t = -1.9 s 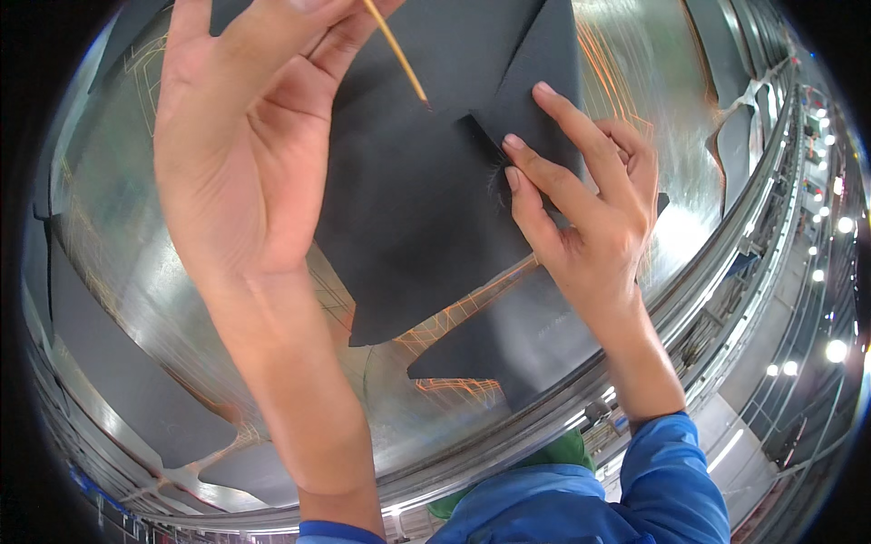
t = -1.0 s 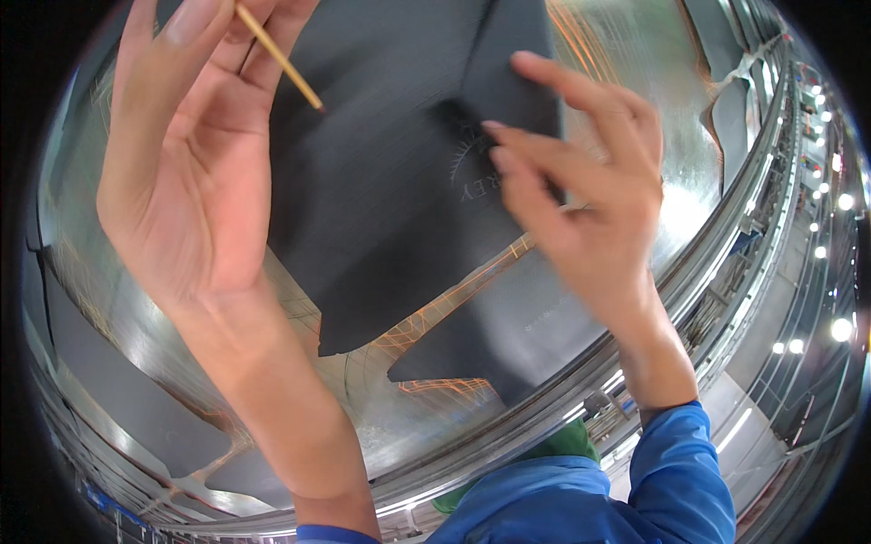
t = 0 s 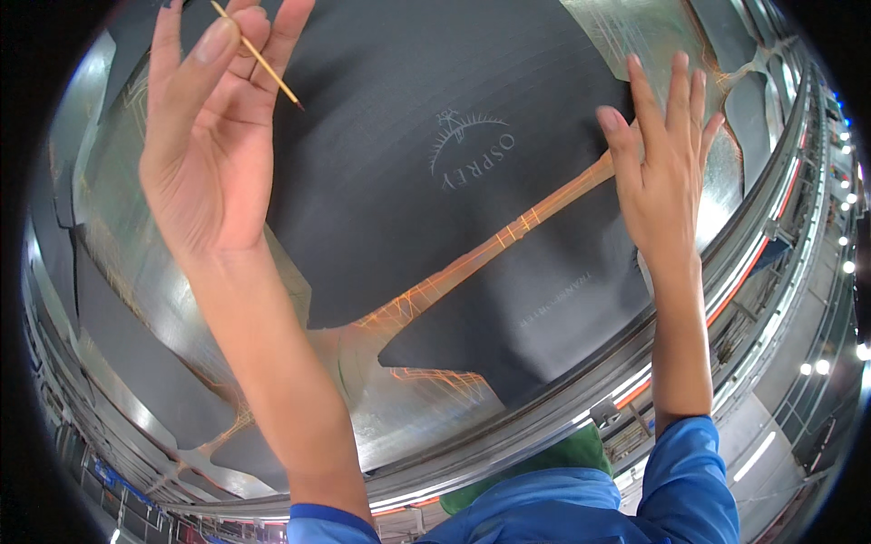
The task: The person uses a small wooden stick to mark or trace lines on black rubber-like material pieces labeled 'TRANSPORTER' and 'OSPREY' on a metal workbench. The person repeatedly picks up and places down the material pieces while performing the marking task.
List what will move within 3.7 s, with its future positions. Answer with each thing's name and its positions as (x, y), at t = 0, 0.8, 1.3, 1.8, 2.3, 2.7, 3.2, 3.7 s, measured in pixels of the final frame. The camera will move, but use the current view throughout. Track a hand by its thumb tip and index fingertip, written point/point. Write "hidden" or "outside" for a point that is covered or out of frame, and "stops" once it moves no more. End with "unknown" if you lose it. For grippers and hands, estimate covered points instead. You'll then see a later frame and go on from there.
small wooden stick: (257, 54) (335, 536) outside (309, 543) (263, 524) (249, 506) hidden hidden
left hand: (224, 14)/outside (342, 540)/(266, 523) outside (304, 543)/outside outside outside/(245, 543) (300, 518)/(294, 514) (275, 530)/(282, 526)
right hand: (591, 125)/(618, 60) (223, 330)/(189, 282) (167, 305)/(153, 226) (319, 543)/(313, 532) (259, 525)/(259, 519) (246, 508)/(248, 503) (244, 494)/(240, 490) (257, 502)/(248, 498)

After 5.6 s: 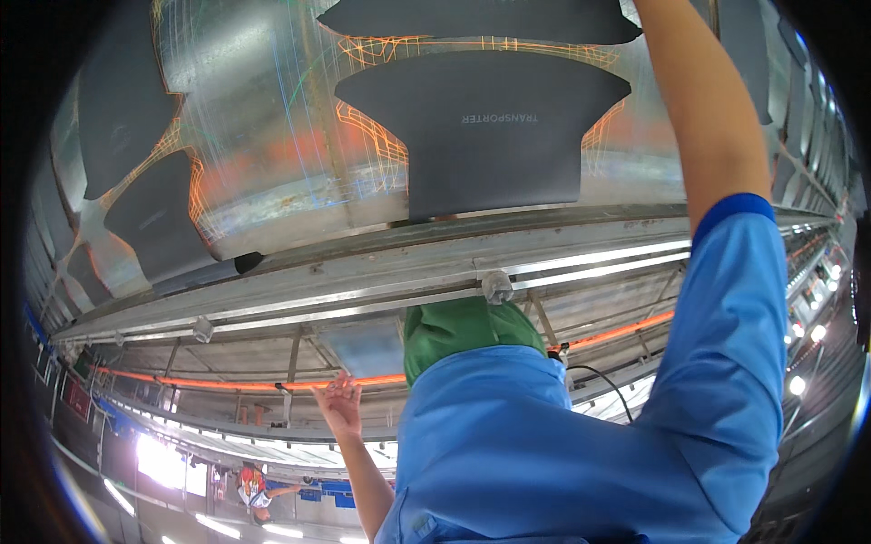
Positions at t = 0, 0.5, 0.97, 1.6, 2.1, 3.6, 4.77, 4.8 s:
left hand: (310, 390)/(333, 388) (271, 396)/(287, 386) (276, 411)/(294, 402) (192, 386)/(206, 384) (175, 359)/(192, 358) (187, 376)/(197, 368) (134, 366)/(144, 364) (134, 366)/(143, 363)

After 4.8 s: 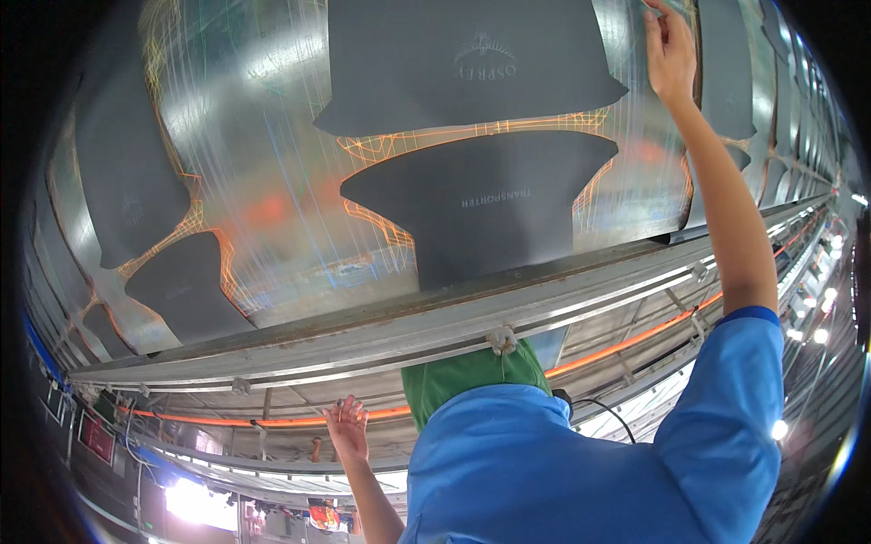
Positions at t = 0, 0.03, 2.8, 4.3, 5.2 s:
left hand: (321, 410)/(340, 401) (320, 409)/(338, 401) (215, 440)/(228, 436) (123, 400)/(131, 398) (132, 419)/(138, 415)

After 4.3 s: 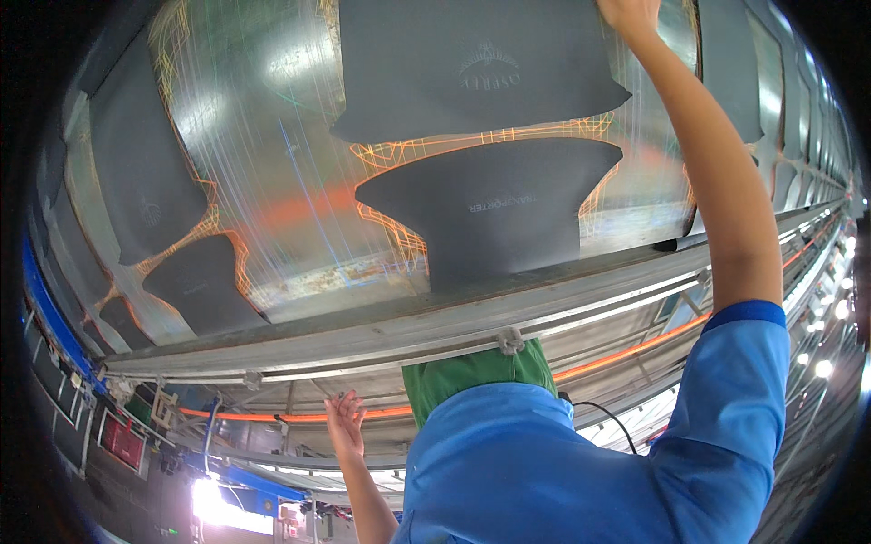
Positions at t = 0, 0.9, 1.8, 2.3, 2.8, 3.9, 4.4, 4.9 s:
left hand: (325, 402)/(340, 393) (292, 436)/(305, 425) (234, 419)/(247, 413) (214, 400)/(227, 393) (218, 412)/(232, 406) (187, 393)/(198, 394) (202, 393)/(211, 390) (204, 393)/(213, 390)
right hand: outside (183, 20)/(203, 7) outside outside (54, 263)/(54, 253) (76, 283)/(74, 278) stops

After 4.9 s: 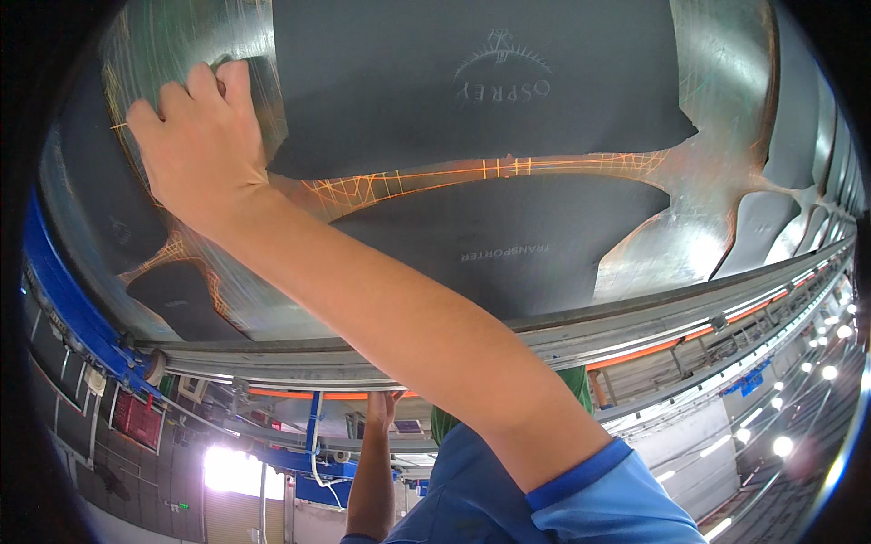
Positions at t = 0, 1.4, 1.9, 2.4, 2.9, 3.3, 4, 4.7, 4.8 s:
small wooden stick: (120, 125) (124, 112) hidden hidden hidden (255, 30) (265, 29) hidden hidden
left hand: (378, 375)/(390, 368) (385, 377)/(398, 371) (374, 370)/(391, 366) (356, 386)/(374, 379) (309, 387)/(325, 380) (285, 379)/(297, 377) (275, 380)/(285, 375) (266, 387)/(280, 378) (277, 394)/(291, 384)
right hand: (151, 137)/(155, 121) (143, 109)/(149, 82) (172, 63)/(178, 52) (178, 51)/(195, 26) (236, 22)/outside (240, 37)/(264, 10) (250, 35)/(276, 9) outside (146, 54)/(170, 19)

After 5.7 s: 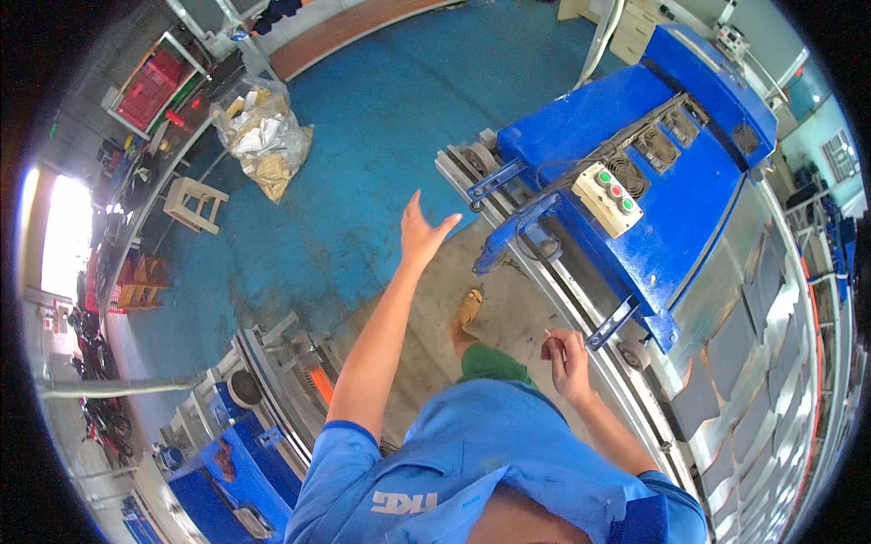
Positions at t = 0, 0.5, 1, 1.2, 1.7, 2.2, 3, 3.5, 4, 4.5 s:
left hand: (458, 218)/(413, 190) (497, 208)/(482, 160) (492, 214)/(505, 163) (461, 156)/(454, 114) outside/(435, 8) outside outside outside outside (706, 31)/(713, 47)
right hand: (549, 343)/(546, 336) (509, 246)/(508, 239) (516, 193)/(515, 191) (503, 157)/(501, 158) (461, 101)/(461, 102) (533, 23)/(533, 23) (570, 26)/(571, 26) (611, 41)/(613, 42) (632, 46)/(631, 48) (676, 76)/(676, 79)

